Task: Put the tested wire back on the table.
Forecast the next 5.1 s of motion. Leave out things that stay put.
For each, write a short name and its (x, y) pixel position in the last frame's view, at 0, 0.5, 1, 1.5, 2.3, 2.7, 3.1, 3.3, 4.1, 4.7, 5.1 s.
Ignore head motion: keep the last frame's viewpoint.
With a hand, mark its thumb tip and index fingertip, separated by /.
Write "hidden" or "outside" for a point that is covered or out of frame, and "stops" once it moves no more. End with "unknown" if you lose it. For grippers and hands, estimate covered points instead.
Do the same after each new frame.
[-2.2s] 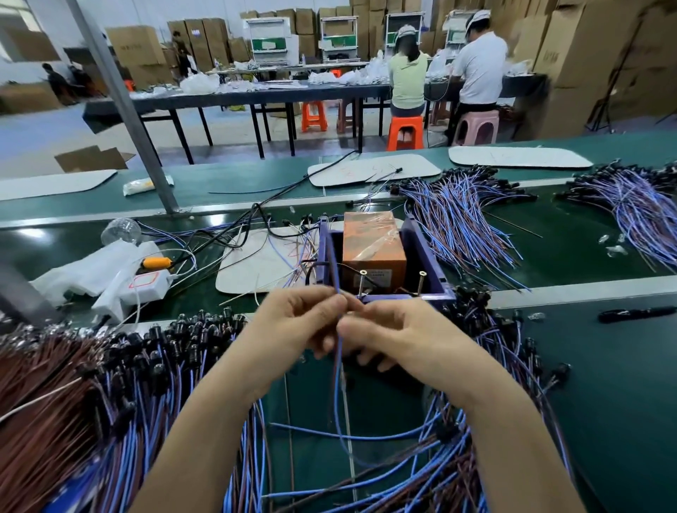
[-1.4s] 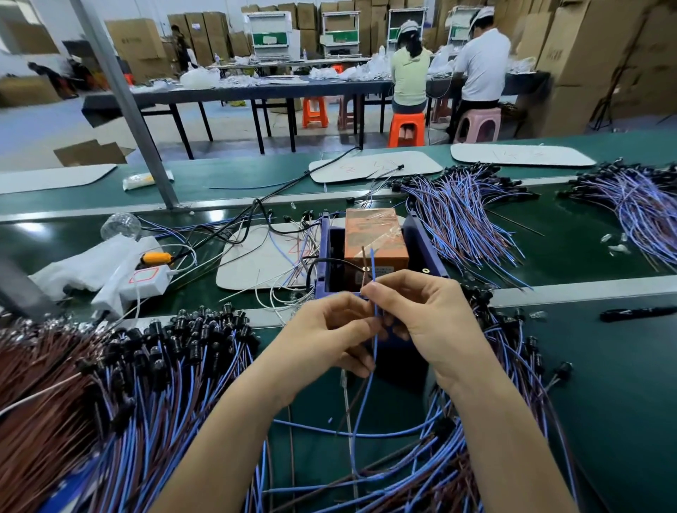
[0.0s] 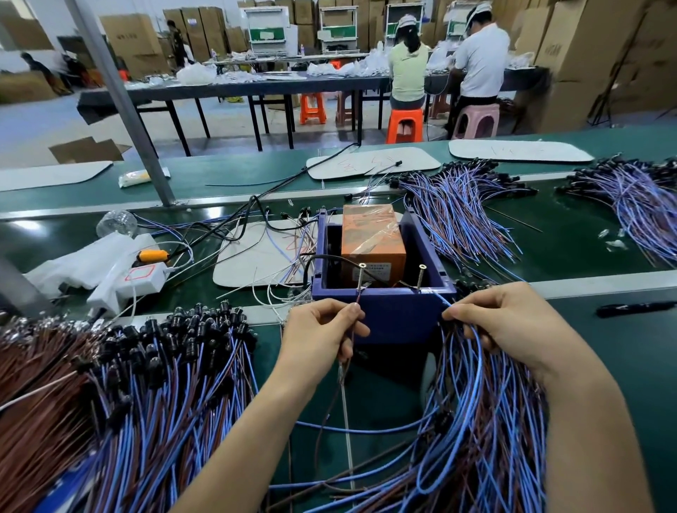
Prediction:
blue and brown wire with bulb socket: (436, 425) (439, 425) (440, 423) (440, 425) (348, 393) (294, 306) (347, 365) (449, 397) (450, 386) hidden hidden
blue and brown wire with bulb socket: hidden hidden hidden hidden hidden hidden hidden hidden (243, 405) (406, 330) (462, 371)
left hand: (355, 303)/(364, 317) (355, 304)/(363, 317) (354, 303)/(364, 317) (354, 306)/(365, 315) (296, 252)/(316, 250) unknown
right hand: (444, 310)/(442, 322) (434, 316)/(431, 327) (433, 318)/(428, 327) (434, 317)/(432, 328) (332, 367)/(329, 364) (359, 399)/(367, 404) (480, 356)/(458, 343) (460, 348)/(451, 339) (460, 305)/(455, 309) (373, 264)/(336, 285) (457, 243)/(464, 198)

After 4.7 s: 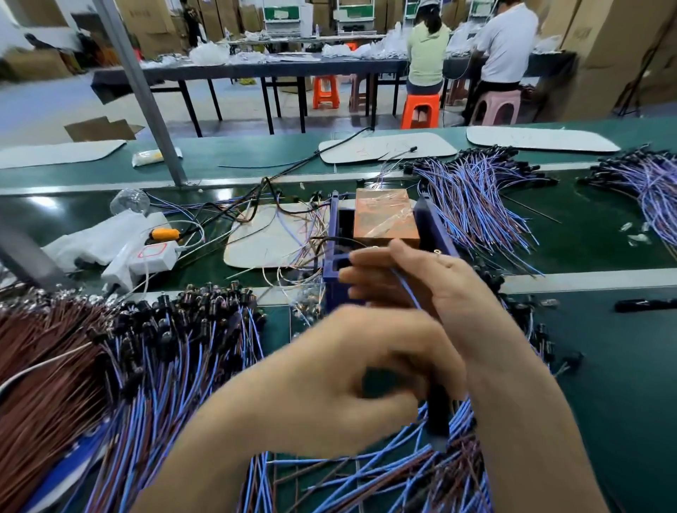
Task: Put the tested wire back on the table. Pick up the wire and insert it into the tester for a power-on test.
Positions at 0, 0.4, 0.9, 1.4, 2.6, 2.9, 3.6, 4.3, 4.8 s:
blue and brown wire with bulb socket: (421, 312) (475, 357) (450, 370) (460, 379) (480, 406) (480, 407) (483, 396) (476, 378) (321, 241)
left hand: (402, 381)/(455, 388) (436, 417)/(446, 413) (380, 270)/(400, 278) (418, 307)/(441, 313) (367, 299)/(384, 333) (366, 303)/(383, 337) (369, 303)/(389, 331) (394, 270)/(402, 263) unknown
right hand: (389, 244)/(350, 264) (477, 227)/(486, 179) (371, 315)/(359, 309) (405, 272)/(404, 279) (445, 297)/(443, 304) (443, 297)/(441, 306) (441, 295)/(439, 303) (387, 292)/(391, 303) (498, 287)/(497, 270)

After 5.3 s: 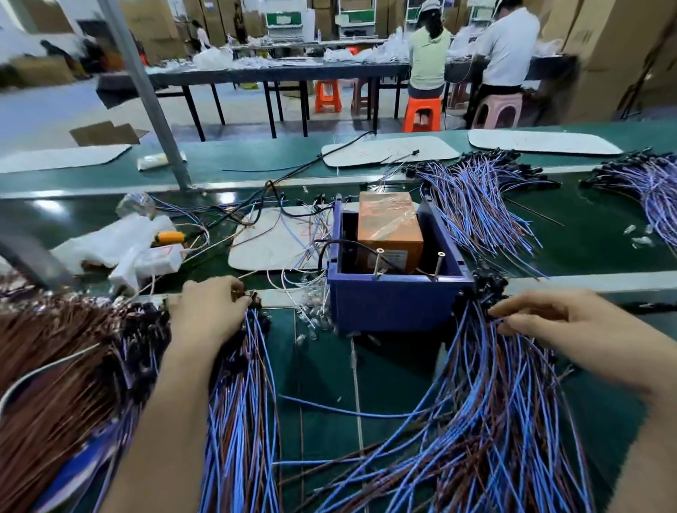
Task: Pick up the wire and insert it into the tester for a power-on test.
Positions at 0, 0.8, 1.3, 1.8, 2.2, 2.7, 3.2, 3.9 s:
blue and brown wire with bulb socket: hidden (327, 380) (445, 264) (465, 333) (443, 355) (469, 365) (472, 372) (473, 387)
left hand: (249, 295)/(241, 287) (368, 267)/(380, 214) (419, 341)/(439, 320) (426, 393)/(444, 338) (368, 273)/(392, 278) (366, 298)/(380, 314) (366, 284)/(382, 295) (373, 299)/(395, 300)
right hand: (503, 323)/(486, 323) (383, 266)/(343, 298) (481, 213)/(429, 213) (481, 227)/(462, 221) (390, 296)/(386, 302) (490, 259)/(485, 242) (488, 304)/(467, 296) (501, 309)/(476, 308)

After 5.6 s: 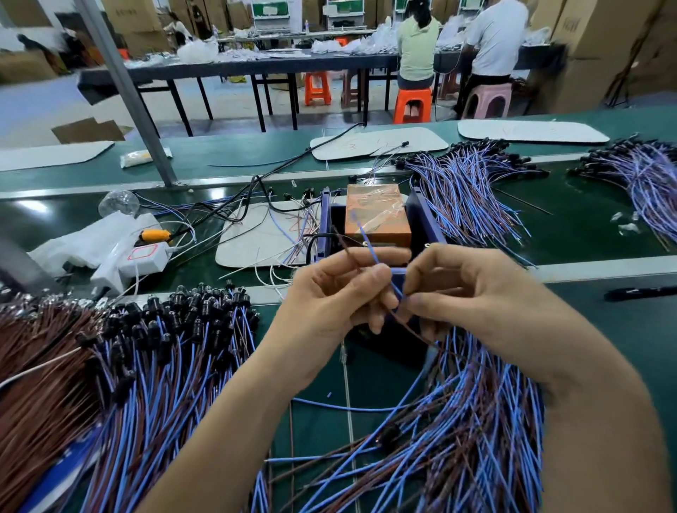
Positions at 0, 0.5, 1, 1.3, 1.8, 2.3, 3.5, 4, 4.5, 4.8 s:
blue and brown wire with bulb socket: (432, 351) (318, 239) (464, 366) (462, 370) hidden hidden hidden hidden hidden hidden
blue and brown wire with bulb socket: hidden hidden hidden hidden (260, 360) (379, 399) (406, 345) (411, 330) (380, 325) (357, 339)
right hand: (396, 305)/(405, 296) (482, 281)/(475, 267) (500, 301)/(472, 298) (464, 296)/(446, 295) (428, 295)/(413, 299) (396, 230)/(359, 252) (395, 270)/(396, 270) (486, 206)/(469, 253) (393, 299)/(374, 302) (397, 278)/(386, 288)

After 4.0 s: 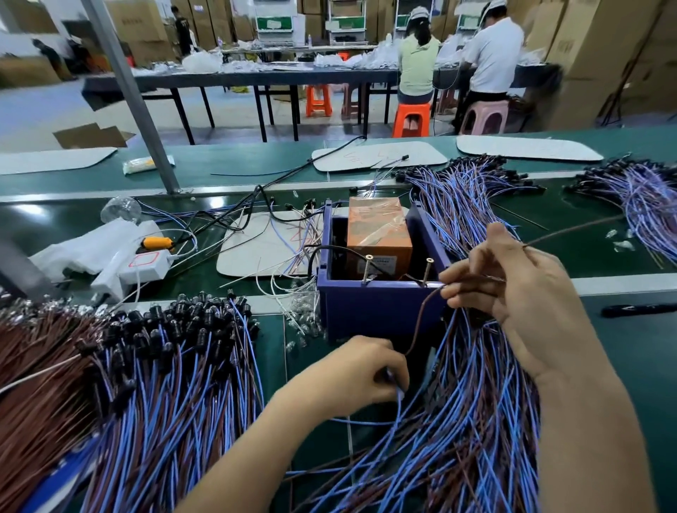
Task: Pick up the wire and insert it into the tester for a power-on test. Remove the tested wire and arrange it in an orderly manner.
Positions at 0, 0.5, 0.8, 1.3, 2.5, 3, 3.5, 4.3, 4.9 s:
blue and brown wire with bulb socket: (413, 344) (382, 339) (359, 352) (377, 312) (363, 437) (365, 304) (352, 270) (416, 282) (412, 370)
left hand: (398, 387)/(407, 383) (391, 313)/(400, 267) (324, 255)/(349, 251) (283, 234)/(299, 217) (353, 310)/(368, 328) unknown
right hand: (487, 224)/(471, 270) (395, 313)/(377, 315) (400, 292)/(388, 301) (381, 326)/(389, 353) (400, 308)/(399, 326) (399, 370)/(369, 379) (423, 320)/(383, 335) (395, 329)/(418, 384) (356, 297)/(347, 291)

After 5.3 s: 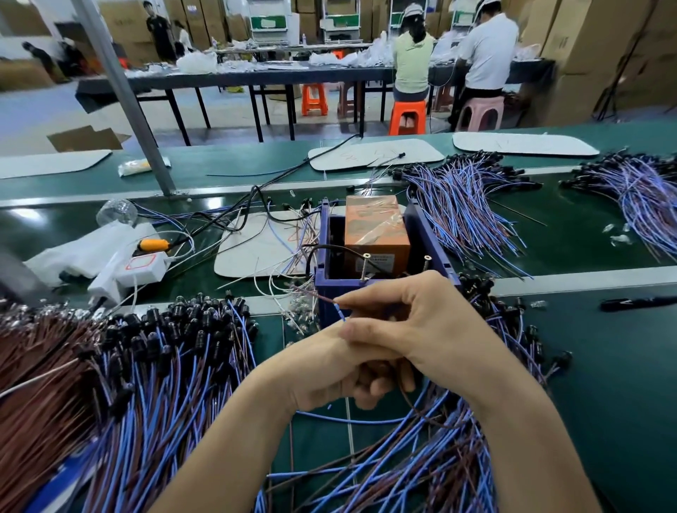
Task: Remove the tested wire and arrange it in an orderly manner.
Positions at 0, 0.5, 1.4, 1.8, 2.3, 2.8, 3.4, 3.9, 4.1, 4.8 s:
blue and brown wire with bulb socket: (407, 393) (401, 334) (408, 333) (408, 336) (412, 336) (408, 336) stops
left hand: (406, 354)/(402, 379) (384, 294)/(396, 320) (355, 299)/(372, 320) (362, 293)/(378, 312) (361, 287)/(377, 315) (362, 287)/(377, 313) (362, 287)/(377, 315) (362, 292)/(376, 321) (363, 290)/(379, 312) (363, 285)/(383, 301)
right hand: (337, 327)/(332, 307) (387, 265)/(391, 275) (408, 283)/(401, 278) (436, 277)/(434, 277) (447, 284)/(442, 284) (438, 295)/(433, 295) stops

